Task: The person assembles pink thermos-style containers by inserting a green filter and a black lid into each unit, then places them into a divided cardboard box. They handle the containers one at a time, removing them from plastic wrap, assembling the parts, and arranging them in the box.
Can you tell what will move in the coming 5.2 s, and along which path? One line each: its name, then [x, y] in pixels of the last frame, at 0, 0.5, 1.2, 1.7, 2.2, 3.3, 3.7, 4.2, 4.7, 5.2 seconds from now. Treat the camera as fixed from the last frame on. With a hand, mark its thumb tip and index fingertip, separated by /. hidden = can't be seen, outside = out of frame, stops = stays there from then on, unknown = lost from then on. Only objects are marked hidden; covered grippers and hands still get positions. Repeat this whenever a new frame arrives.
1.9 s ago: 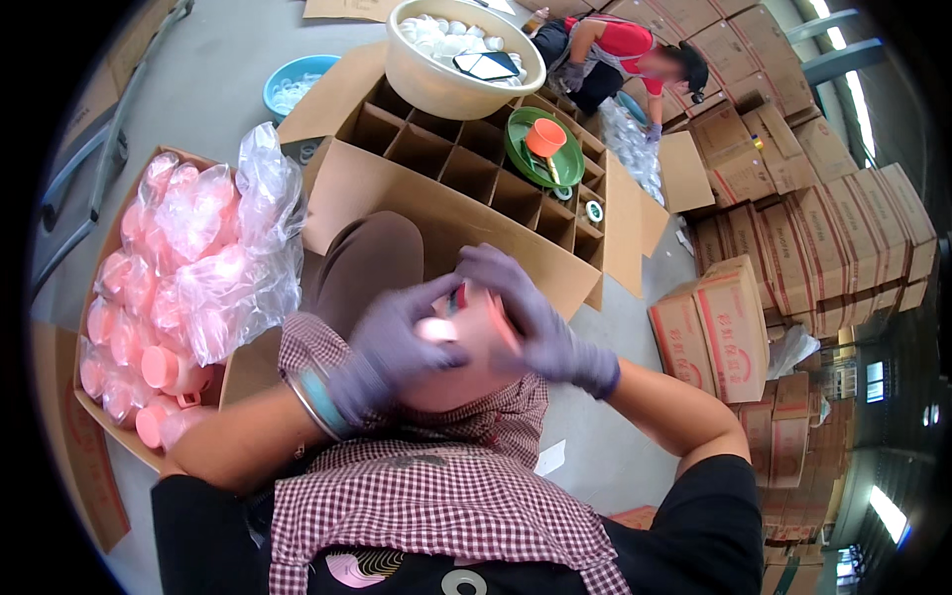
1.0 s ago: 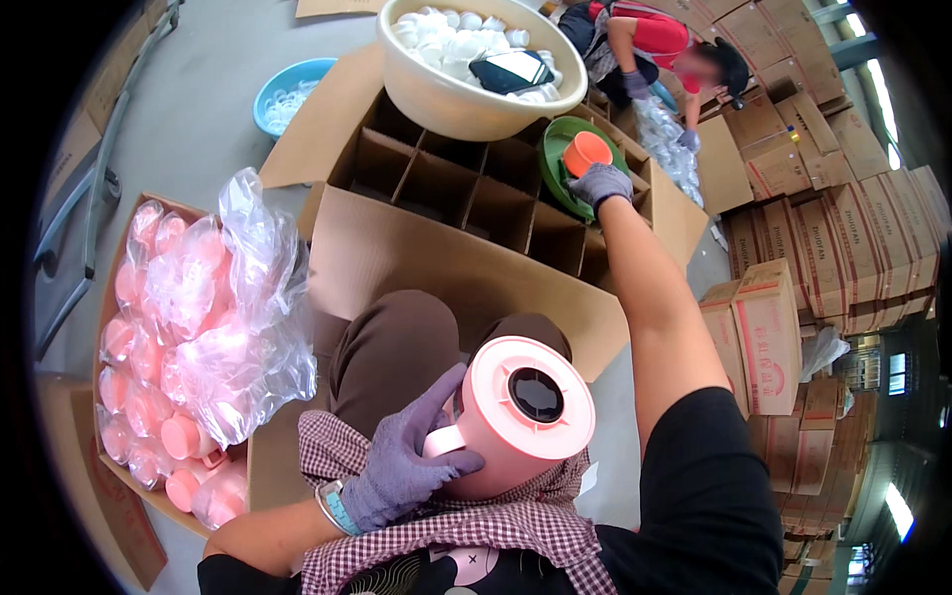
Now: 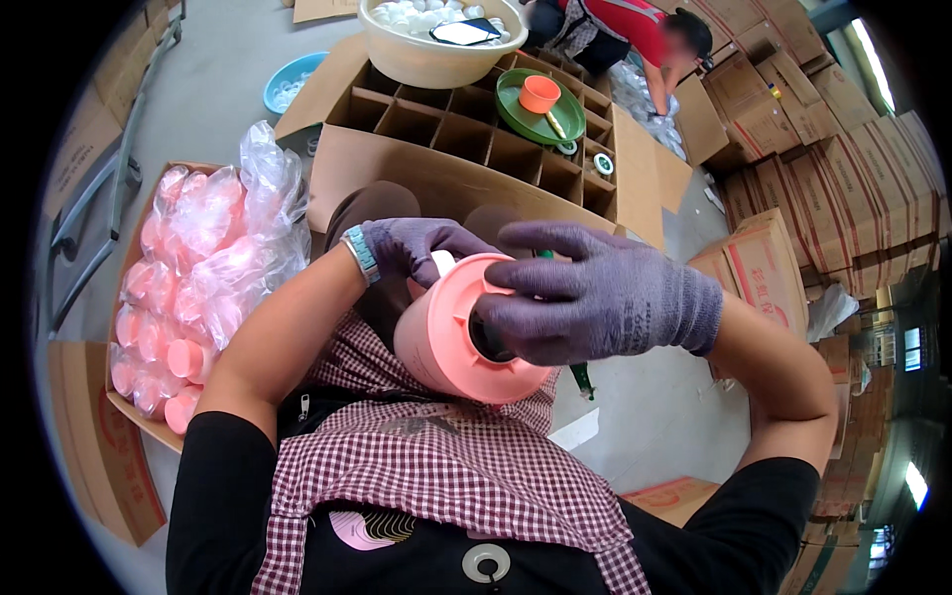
pink thermos with handle: [464, 333] [473, 312] [457, 323] [472, 338] [405, 166] [345, 72] [345, 100] [382, 101] [523, 213] [435, 301]
green-handled tool: [570, 350] [544, 266] [558, 345] [538, 373] [555, 120] [537, 119] stops
pink cup-shaped thermos cap: [538, 94] [538, 94] [538, 94] [538, 94] [538, 94] [494, 103] [482, 176] [502, 186] [460, 194] [429, 201]
left hand: [441, 295]/[503, 273] [471, 318]/[482, 259] [427, 302]/[485, 264] [442, 363]/[460, 287] [351, 156]/[352, 133] [295, 94]/[299, 127] [268, 105]/[280, 141] [284, 102]/[322, 124] [477, 249]/[477, 186] [239, 259]/[214, 237]
right hand: [544, 329]/[516, 314] [529, 298]/[534, 293] [541, 327]/[524, 325] [533, 355]/[531, 334] [551, 124]/[563, 130] [467, 120]/[492, 69] [456, 232]/[515, 150] [456, 238]/[549, 158] [589, 201]/[562, 183] [462, 275]/[475, 223]

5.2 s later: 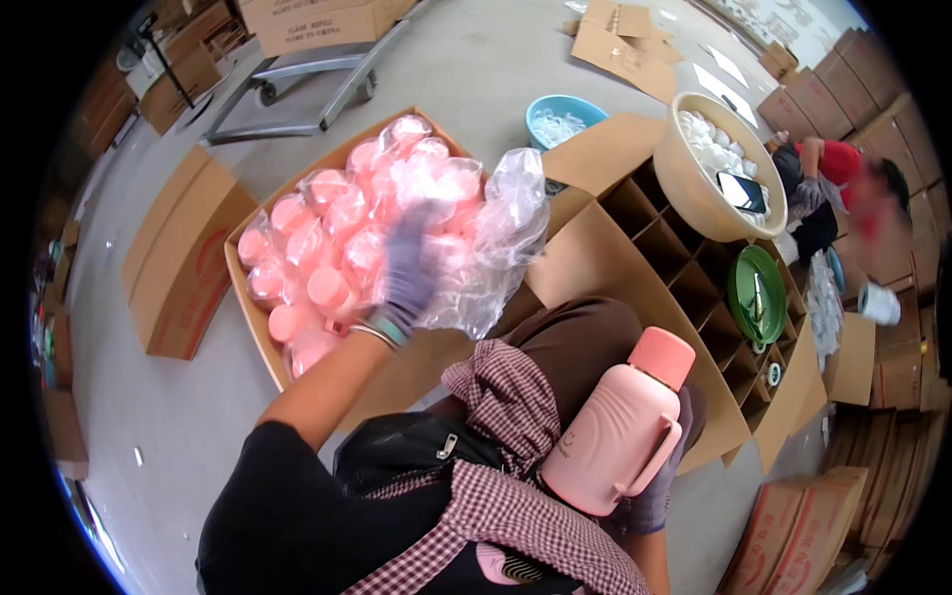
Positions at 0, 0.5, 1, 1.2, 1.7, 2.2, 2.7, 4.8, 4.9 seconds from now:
pink thermos with handle: [613, 439] [623, 429] [623, 429] [623, 429] [623, 429] [623, 436] [613, 424] [364, 332] [364, 332]
pink cup-shaped thermos cap: [662, 358] [678, 353] [678, 353] [678, 353] [678, 353] [689, 364] [682, 370] [368, 305] [368, 305]
clear plastic bag: [454, 283] [430, 282] [511, 252] [610, 244] [669, 351] [654, 390] [624, 418] [362, 333] [362, 333]
left hand: [461, 271]/[452, 236] [381, 274]/[367, 277] [522, 287]/[528, 255] [586, 265]/[602, 216] [611, 384]/[616, 363] [565, 457]/[579, 447] [658, 409]/[649, 360] [332, 360]/[335, 366] [323, 354]/[327, 357]
right hand: [643, 429]/[675, 390] [772, 364]/[758, 330] [576, 333]/[603, 258] [689, 264]/[693, 242] [667, 430]/[670, 416] [637, 500]/[637, 484] [559, 524]/[560, 509] [546, 454]/[539, 446] [548, 455]/[541, 446]

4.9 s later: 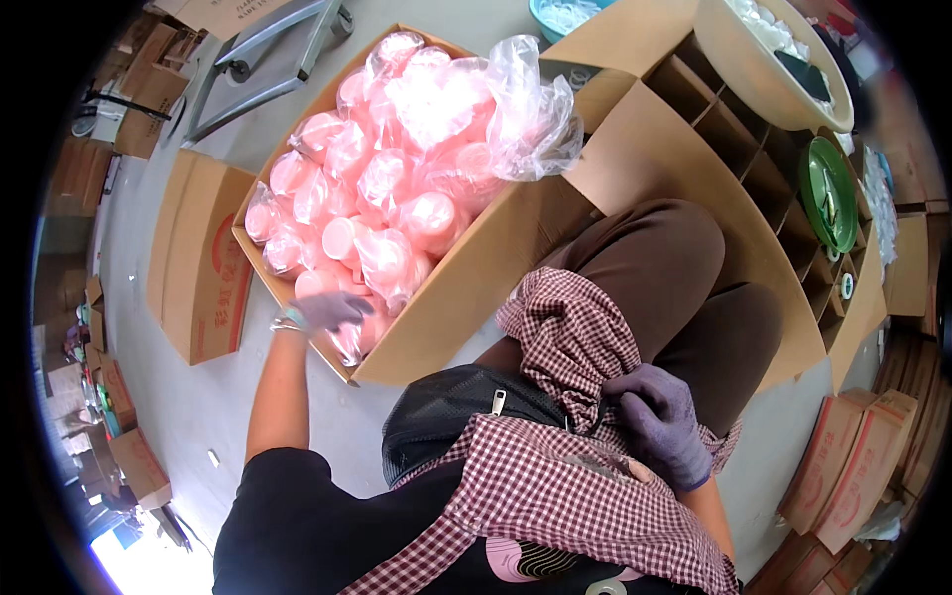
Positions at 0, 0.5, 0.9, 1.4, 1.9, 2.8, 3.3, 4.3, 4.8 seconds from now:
plastic-wrapped pink thermos: [434, 223] [439, 230] [430, 223] [436, 227] [434, 223] [425, 213] [438, 192] stops
plastic-wrapped pink thermos: [387, 180] [387, 180] [387, 180] [387, 180] [387, 180] [387, 180] [365, 180] [373, 145] [378, 149]
left hand: [360, 310]/[366, 311] [415, 252]/[420, 241] [409, 242]/[409, 227] [418, 248]/[416, 232] [410, 248]/[404, 236] [390, 242]/[388, 218] [389, 229]/[393, 198] [367, 167]/[358, 161] [381, 227]/[396, 194]
right hand: [625, 400]/[616, 389] [626, 391]/[614, 380] [623, 387]/[612, 375] [629, 384]/[615, 374] [634, 376]/[619, 374] [645, 325]/[635, 297] [415, 221]/[411, 211] [415, 228]/[409, 218] [416, 219]/[409, 199]

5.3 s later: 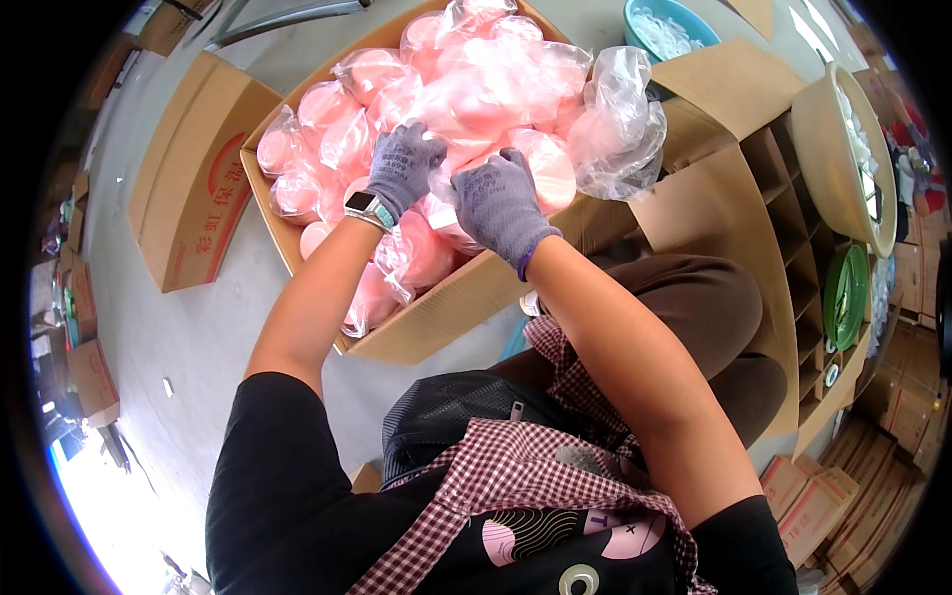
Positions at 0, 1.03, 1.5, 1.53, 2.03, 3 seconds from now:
plastic-wrapped pink thermos: [461, 112] [450, 120] [449, 124] [449, 124] [443, 112] [427, 134]
left hand: [430, 158]/[432, 158] [437, 186]/[436, 180] [453, 194]/[456, 169] [450, 191]/[453, 170] [433, 157]/[439, 152] [422, 162]/[426, 159]
right hand: [466, 197]/[469, 201] [469, 228]/[463, 211] [470, 228]/[449, 210] [469, 228]/[449, 210] [460, 220]/[452, 201] [513, 254]/[498, 236]

